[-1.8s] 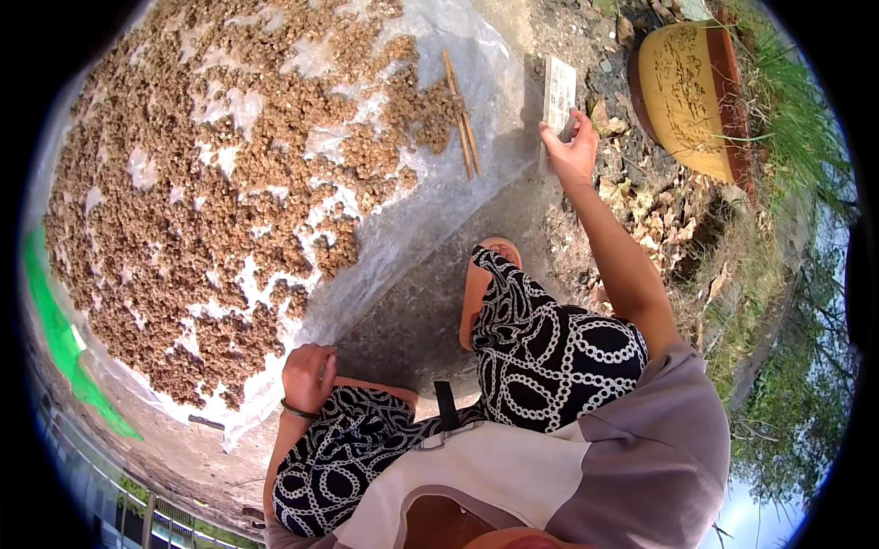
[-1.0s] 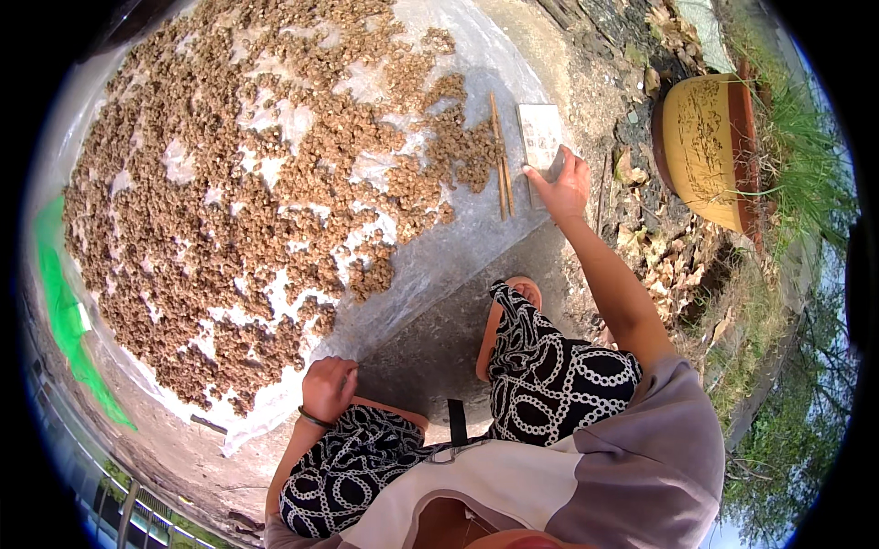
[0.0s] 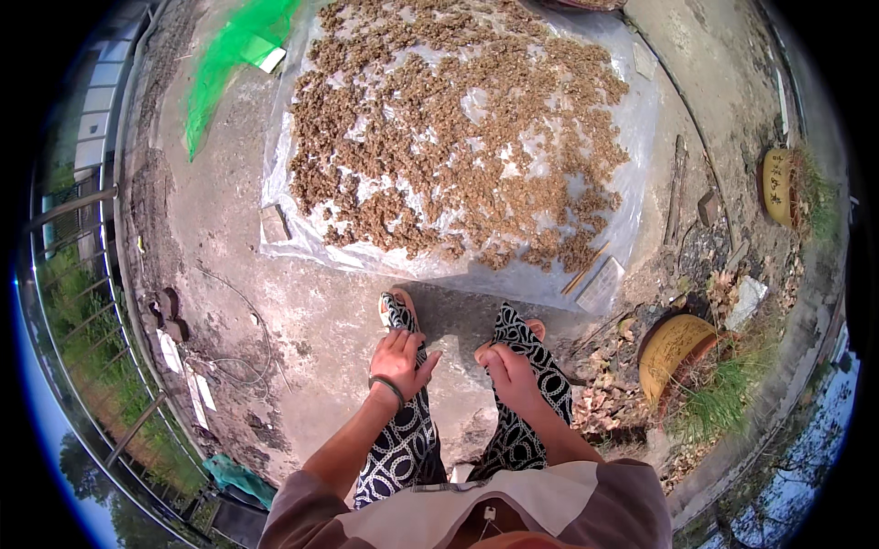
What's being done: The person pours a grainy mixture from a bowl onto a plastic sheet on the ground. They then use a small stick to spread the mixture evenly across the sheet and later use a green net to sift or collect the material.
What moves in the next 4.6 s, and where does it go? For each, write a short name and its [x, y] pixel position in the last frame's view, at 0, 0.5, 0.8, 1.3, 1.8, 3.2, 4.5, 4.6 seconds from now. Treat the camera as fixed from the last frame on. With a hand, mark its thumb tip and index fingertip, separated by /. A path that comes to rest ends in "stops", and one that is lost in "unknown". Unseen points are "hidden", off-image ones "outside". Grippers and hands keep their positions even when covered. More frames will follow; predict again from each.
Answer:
left hand: [432, 351]/[417, 338] [341, 475]/[343, 471] [234, 506]/[240, 500] [101, 475]/[104, 457] [143, 442]/[155, 450] [67, 154]/[67, 162] unknown
right hand: [492, 352]/[488, 362] [304, 485]/[299, 488] [171, 510]/[168, 516] [86, 494]/[97, 499] [33, 319]/[36, 323] [206, 75]/[217, 89] unknown

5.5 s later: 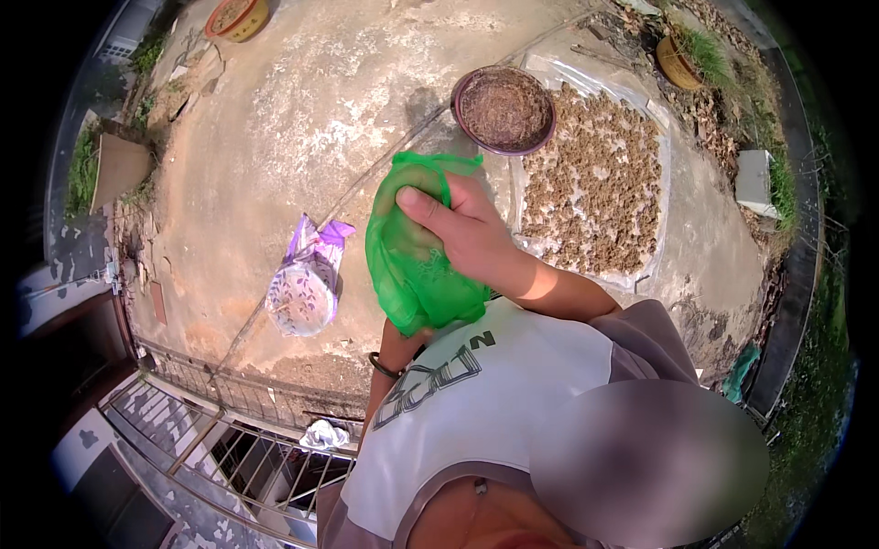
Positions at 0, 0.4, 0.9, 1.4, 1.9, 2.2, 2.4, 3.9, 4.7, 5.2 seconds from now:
green mesh net: [416, 254] [328, 188] [258, 225] [276, 125] [373, 50] [426, 84] [410, 78] [464, 126] [463, 136] [471, 145]
left hand: [433, 322]/[422, 299] [251, 218]/[247, 212] [149, 195]/[162, 149] outside/[263, 4] outside outside outside [509, 69]/[497, 64] [481, 55]/[474, 69] [487, 63]/[478, 75]
right hand: [396, 202]/[375, 220] [222, 108]/[211, 109] [141, 138]/[131, 145] [351, 39]/[349, 15] [474, 70]/[479, 74] [454, 92]/[457, 98] [456, 101]/[454, 102] [510, 164]/[505, 172] [510, 151]/[510, 162] [508, 162]/[499, 172]

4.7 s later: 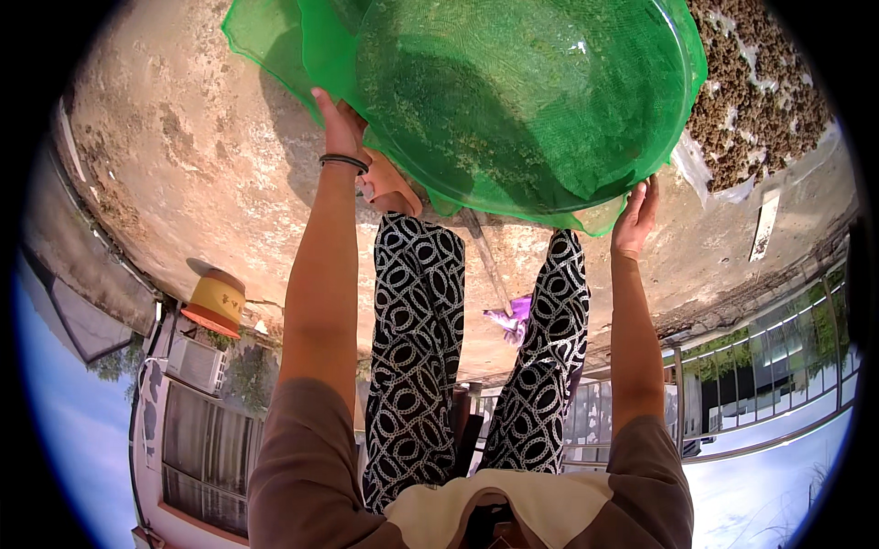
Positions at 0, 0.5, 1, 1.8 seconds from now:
green mesh net: [501, 103] [514, 98] [522, 114] [518, 94]
round brown basin: [519, 96] [528, 95] [531, 111] [522, 89]
left hand: [312, 87]/[354, 81] [341, 61]/[371, 65] [369, 61]/[403, 64] [391, 130]/[413, 122]
right hand: [649, 182]/[656, 173] [649, 167]/[644, 181] [652, 159]/[649, 169] [629, 166]/[627, 175]

